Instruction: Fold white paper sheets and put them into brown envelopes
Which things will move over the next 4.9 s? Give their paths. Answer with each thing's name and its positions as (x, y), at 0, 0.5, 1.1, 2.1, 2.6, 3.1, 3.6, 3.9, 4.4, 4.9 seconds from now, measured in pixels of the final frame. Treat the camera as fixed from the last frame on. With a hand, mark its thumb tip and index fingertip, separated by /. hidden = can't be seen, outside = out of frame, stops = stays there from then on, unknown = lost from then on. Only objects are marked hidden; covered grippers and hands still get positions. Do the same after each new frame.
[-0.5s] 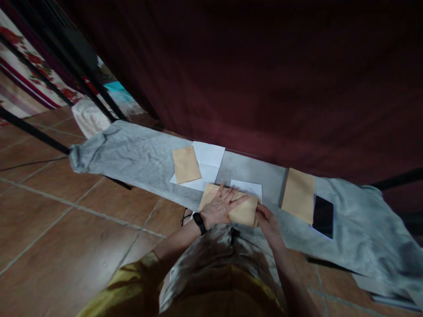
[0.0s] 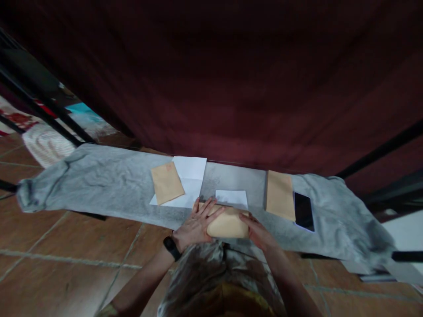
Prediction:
brown envelope: (223, 221) (213, 219) (196, 218) (198, 218) (211, 218) (213, 216) (214, 217) (215, 216) (221, 210) (217, 208)
small folded white paper: (231, 199) (231, 199) (231, 200) (236, 210) (234, 207) hidden hidden hidden hidden hidden
left hand: (214, 240)/(223, 209) (209, 231)/(217, 207) (193, 233)/(195, 206) (197, 234)/(199, 206) (209, 235)/(213, 205) (211, 233)/(215, 204) (211, 233)/(217, 205) (212, 232)/(218, 205) (196, 227)/(187, 212) (222, 220)/(218, 212)

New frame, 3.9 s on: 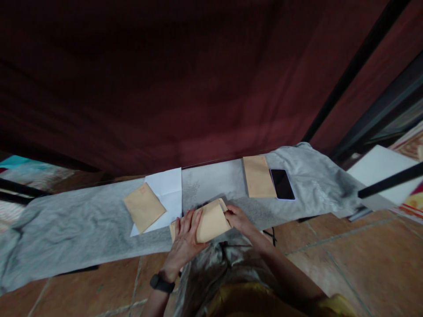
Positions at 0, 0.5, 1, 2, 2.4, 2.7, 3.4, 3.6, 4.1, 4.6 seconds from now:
brown envelope: (201, 223) (204, 215) (199, 215) (208, 213) (223, 221) (214, 210) (213, 196) stops
left hand: (203, 239)/(199, 212) (183, 243)/(170, 231) (208, 224)/(202, 218) (221, 227)/(214, 221) (234, 240)/(227, 229) (215, 225)/(209, 212) (213, 221)/(214, 209) (213, 221)/(216, 211) (215, 218)/(218, 209) (219, 186)/(214, 177)

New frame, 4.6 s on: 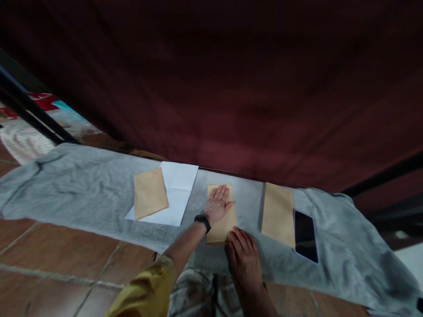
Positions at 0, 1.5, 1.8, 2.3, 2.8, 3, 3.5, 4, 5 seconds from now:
left hand: (231, 203)/(229, 191) (230, 252)/(236, 230) (230, 242)/(234, 231) (230, 206)/(232, 196) (231, 229)/(229, 210) (229, 246)/(228, 221) (218, 242)/(224, 232) (212, 240)/(214, 224) (226, 232)/(218, 218)
right hand: (233, 247)/(228, 235) (227, 212)/(224, 200) (230, 220)/(227, 208) (229, 221)/(227, 209) (231, 221)/(228, 207) (232, 219)/(228, 207) (235, 241)/(229, 230) (229, 255)/(225, 238) (234, 239)/(228, 238)

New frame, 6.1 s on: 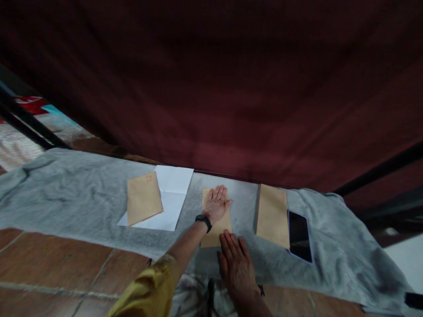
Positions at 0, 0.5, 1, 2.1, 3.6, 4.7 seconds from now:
left hand: (229, 201)/(226, 190) (231, 213)/(231, 201) (223, 249)/(227, 231) (221, 266)/(229, 247) (216, 254)/(223, 243) (227, 228)/(230, 212)
right hand: (222, 254)/(220, 237) (222, 254)/(220, 237) (228, 252)/(225, 237) (212, 212)/(208, 203) (225, 250)/(222, 232) (224, 259)/(219, 243)

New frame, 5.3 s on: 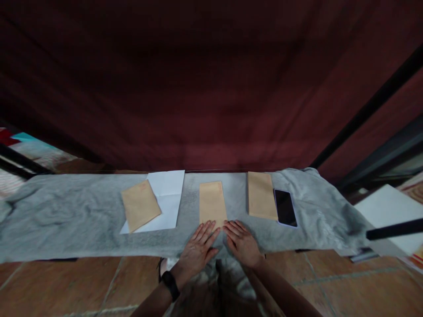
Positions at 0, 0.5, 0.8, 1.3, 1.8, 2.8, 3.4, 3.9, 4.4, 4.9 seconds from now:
left hand: (216, 250)/(221, 231) (220, 223)/(220, 208) (225, 197)/(224, 186) (221, 235)/(224, 219) (219, 229)/(224, 221) (213, 224)/(208, 229) (224, 243)/(221, 224) (226, 213)/(224, 201) (230, 203)/(227, 194) (214, 243)/(220, 228)
right hand: (229, 238)/(221, 229) (230, 238)/(222, 230) (231, 238)/(223, 230) (231, 233)/(225, 224) (232, 225)/(225, 218) (222, 241)/(217, 226) (226, 246)/(219, 230) (226, 248)/(223, 230) (225, 247)/(220, 231) (225, 241)/(220, 229)

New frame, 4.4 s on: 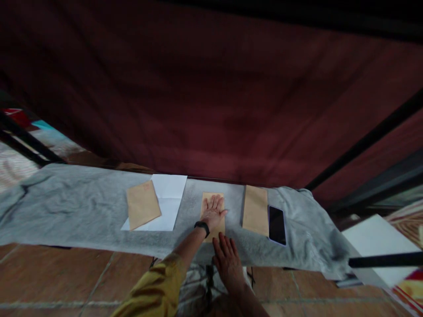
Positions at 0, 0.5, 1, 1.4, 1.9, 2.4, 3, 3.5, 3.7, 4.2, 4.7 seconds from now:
brown envelope: (213, 217) (213, 215) (212, 215) (214, 215) (213, 216) (213, 216) (220, 209) (219, 216) (217, 214) (218, 217) (218, 218)
left hand: (227, 214)/(225, 205) (207, 250)/(215, 237) (205, 257)/(209, 238) (224, 221)/(222, 208) (224, 219)/(224, 205) (203, 237)/(203, 223) (214, 221)/(215, 213) (214, 232)/(212, 218) (210, 234)/(208, 220) (225, 219)/(226, 207) (230, 209)/(230, 198)
right hand: (217, 256)/(214, 240) (218, 250)/(214, 237) (218, 254)/(219, 237) (218, 255)/(216, 239) (220, 254)/(216, 240) (219, 255)/(216, 239) (225, 229)/(220, 227) (219, 236)/(210, 245) (222, 245)/(218, 237) (219, 253)/(219, 235) (220, 253)/(217, 237)

